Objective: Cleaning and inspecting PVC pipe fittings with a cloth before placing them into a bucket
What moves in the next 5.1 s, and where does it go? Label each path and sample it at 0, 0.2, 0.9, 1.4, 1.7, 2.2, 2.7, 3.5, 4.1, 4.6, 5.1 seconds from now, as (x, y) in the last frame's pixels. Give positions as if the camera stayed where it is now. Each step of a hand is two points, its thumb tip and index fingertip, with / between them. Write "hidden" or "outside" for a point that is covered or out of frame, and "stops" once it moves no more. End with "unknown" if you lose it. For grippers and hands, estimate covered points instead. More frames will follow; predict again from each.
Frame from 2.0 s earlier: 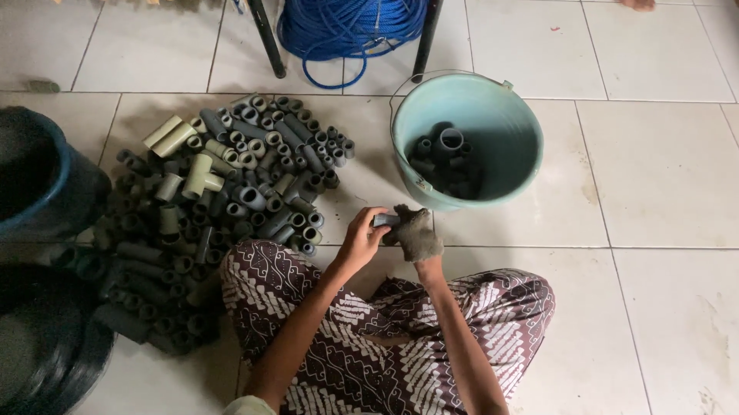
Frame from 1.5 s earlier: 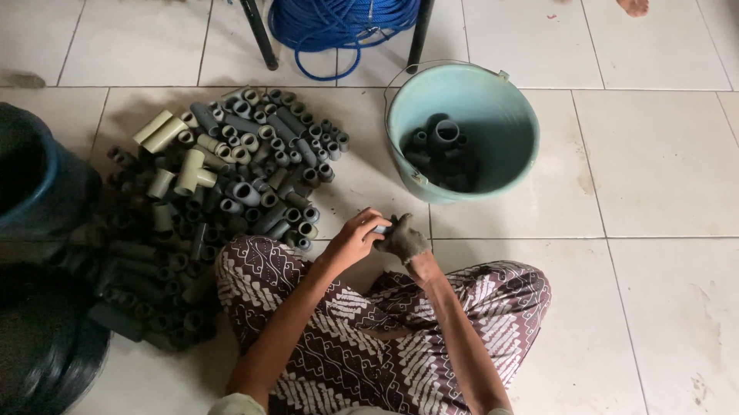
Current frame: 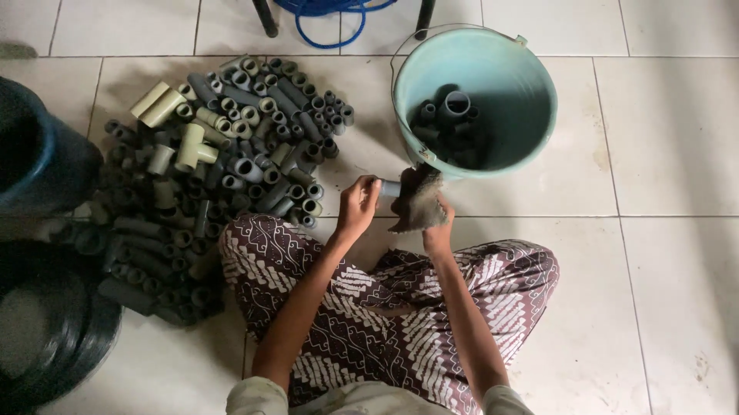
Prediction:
dirty gray-brown cloth: (418, 199) (415, 204) (414, 215) (403, 205) (402, 202) (409, 200) (410, 202) (408, 191) (403, 192) (404, 194) (398, 219)
short gray PVC coupling: (389, 188) (388, 190) (395, 203) (383, 198) (380, 195) (471, 128) (451, 129) (425, 132) stops
gray PVC fitting with collar: (330, 148) (330, 148) (330, 148) (330, 148) (330, 148) (330, 148) (330, 148) (330, 148) (334, 152) (357, 163) (383, 198)
left hand: (378, 183)/(381, 188) (392, 193)/(390, 180) (396, 206)/(398, 190) (389, 189)/(384, 201) (372, 183)/(375, 202) (467, 136)/(477, 107) (453, 151)/(451, 152) (362, 83)/(344, 101) (331, 149)/(330, 139) (353, 168)/(354, 154) (393, 205)/(391, 193)
right hand: (408, 205)/(413, 193) (396, 221)/(398, 204) (393, 199)/(388, 229) (400, 220)/(407, 201) (405, 213)/(409, 201) (404, 205)/(409, 199) (398, 208)/(408, 201) (417, 192)/(405, 178) (416, 189)/(401, 185) (399, 200)/(399, 194) (383, 220)/(390, 207)

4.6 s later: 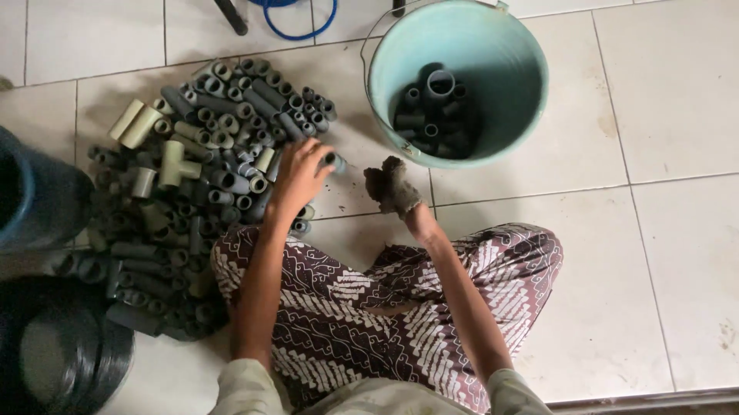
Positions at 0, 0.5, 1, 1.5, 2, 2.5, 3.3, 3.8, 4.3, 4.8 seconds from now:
dirty gray-brown cloth: (391, 187) (391, 210) (380, 196) (384, 188) (389, 192) (383, 204) (386, 194) (386, 193) (382, 195) (398, 187)
gray PVC fitting with collar: (334, 163) (365, 197) (361, 191) (359, 185) (371, 184) (361, 201) (374, 190) (370, 192) (367, 193) (354, 187)
left hand: (331, 169)/(330, 154) (376, 204)/(373, 191) (363, 197)/(363, 184) (352, 181)/(353, 175) (374, 199)/(364, 187) (359, 211)/(370, 185) (371, 198)/(365, 186) (367, 200)/(366, 186) (365, 200)/(367, 187) (366, 191)/(350, 178)
right hand: (386, 194)/(387, 186) (376, 214)/(382, 199) (378, 224)/(386, 181) (374, 188)/(366, 178) (384, 194)/(381, 179) (388, 229)/(374, 203) (376, 199)/(374, 202) (383, 200)/(379, 198) (370, 203)/(370, 191) (391, 198)/(389, 187)

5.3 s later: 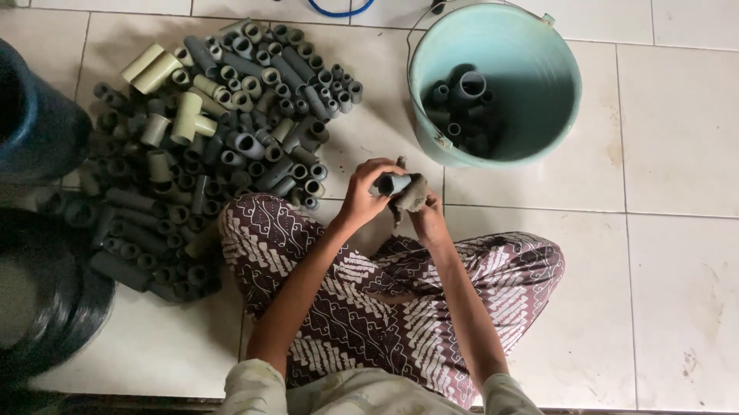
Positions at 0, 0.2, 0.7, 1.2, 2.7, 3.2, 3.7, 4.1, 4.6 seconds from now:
dirty gray-brown cloth: (411, 194) (412, 192) (420, 200) (416, 216) (411, 192) (413, 189) (411, 194) (415, 185) (420, 180)
gray PVC fitting with collar: (391, 184) (393, 187) (405, 204) (411, 198) (388, 174) (391, 163) (399, 187) (404, 188) (393, 185)
left hand: (401, 185)/(402, 172) (395, 191)/(405, 178) (396, 196)/(412, 190) (410, 209)/(413, 184) (404, 183)/(391, 177) (379, 158)/(387, 154) (399, 174)/(398, 169) (405, 194)/(402, 184) (410, 193)/(396, 173)
right hand: (398, 196)/(399, 188) (402, 197)/(401, 191) (412, 197)/(405, 191) (406, 198)/(405, 199) (398, 194)/(404, 203) (403, 194)/(409, 185) (402, 191)/(401, 195) (411, 199)/(406, 203) (410, 189)/(412, 198)

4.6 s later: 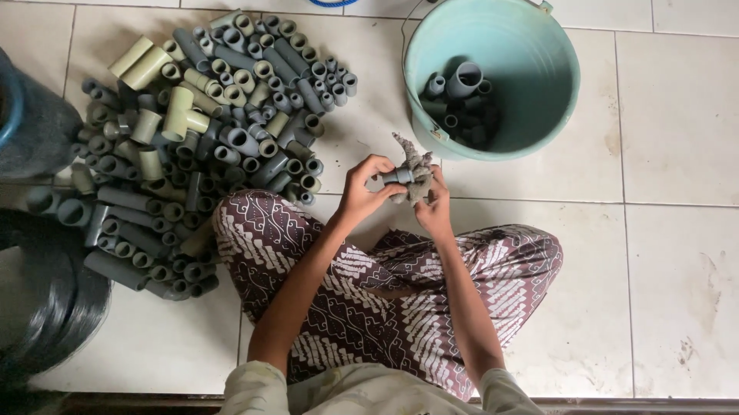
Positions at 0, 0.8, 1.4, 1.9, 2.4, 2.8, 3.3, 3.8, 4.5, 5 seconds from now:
dirty gray-brown cloth: (417, 173) (421, 170) (423, 173) (419, 172) (438, 177) (428, 182) (407, 184) (405, 188) (405, 178) (397, 181)
gray PVC fitting with collar: (390, 179) (402, 180) (404, 174) (397, 178) (409, 176) (411, 177) (477, 104) (473, 124) (469, 140) (469, 140)
left hand: (407, 187)/(393, 166) (410, 191)/(406, 173) (405, 179)/(405, 168) (403, 181)/(404, 170) (397, 174)/(399, 175) (407, 189)/(403, 178) (472, 122)/(466, 77) (472, 141)/(480, 139) outside/(438, 23) (351, 94)/(353, 68)
right hand: (407, 183)/(410, 192) (419, 174)/(412, 181) (416, 179)/(412, 184) (420, 181)/(412, 180) (420, 175)/(431, 186) (417, 176)/(413, 189) (408, 180)/(403, 183) (407, 189)/(408, 195) (435, 186)/(424, 182) (422, 166)/(416, 175)

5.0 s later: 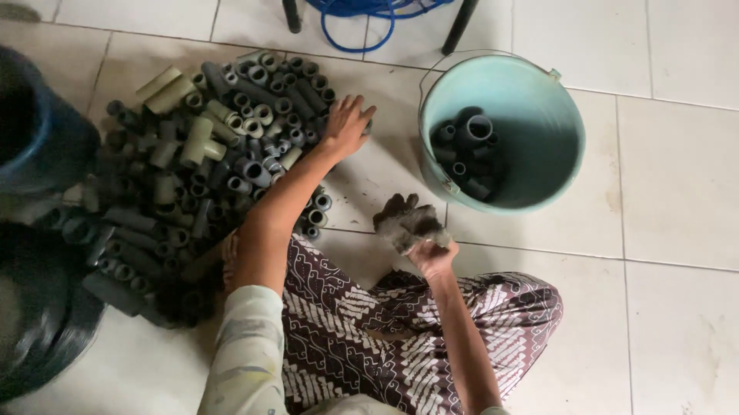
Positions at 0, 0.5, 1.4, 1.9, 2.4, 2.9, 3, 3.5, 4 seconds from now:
dirty gray-brown cloth: (408, 224) (401, 224) (409, 239) (406, 252) (402, 230) (408, 220) (411, 217) (413, 225) (408, 214)
narrow gray PVC coupling: (366, 124) (378, 154) (405, 219) (409, 228) (391, 224) (398, 221) (401, 220) (401, 223) (391, 219)
left hand: (366, 134)/(370, 110) (377, 128)/(381, 119) (395, 224)/(406, 210) (406, 229)/(414, 217) (391, 226)/(386, 222) (395, 207)/(400, 216) (395, 213)/(396, 214) (398, 227)/(401, 212) (386, 205)/(385, 218)
right hand: (434, 211)/(427, 220) (427, 230)/(421, 227) (401, 224)/(403, 225) (397, 215)/(400, 224) (392, 235)/(401, 228) (415, 228)/(413, 235) (416, 226)/(416, 231) (407, 234)/(406, 241) (414, 228)/(410, 238)

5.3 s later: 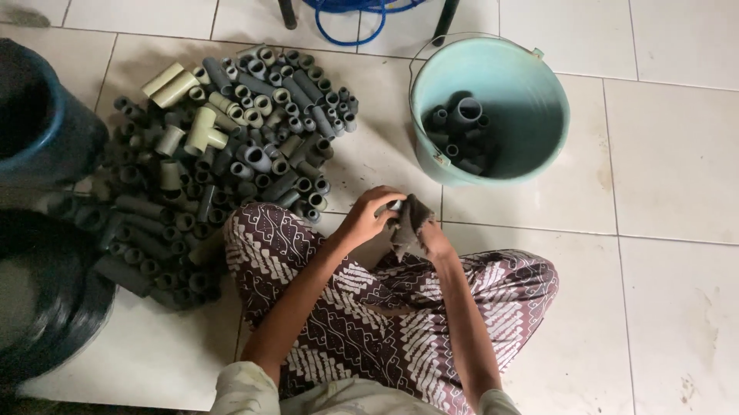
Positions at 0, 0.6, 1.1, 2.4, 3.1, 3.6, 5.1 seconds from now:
dirty gray-brown cloth: (411, 226) (401, 216) (394, 215) (401, 214) (437, 215) (429, 206) (418, 211)
narrow gray PVC coupling: (394, 206) (388, 200) (385, 197) (391, 201) (380, 192) (395, 192) (407, 195)
left hand: (397, 210)/(409, 195) (391, 205)/(392, 192) (397, 200)/(393, 189) (399, 197)/(397, 188) (381, 185)/(386, 176) (397, 198)/(391, 187) (398, 214)/(399, 206)
right hand: (393, 214)/(397, 205) (402, 221)/(401, 213) (399, 237)/(405, 200) (406, 209)/(404, 214) (447, 208)/(435, 195) (441, 197)/(430, 191) (420, 202)/(412, 203)

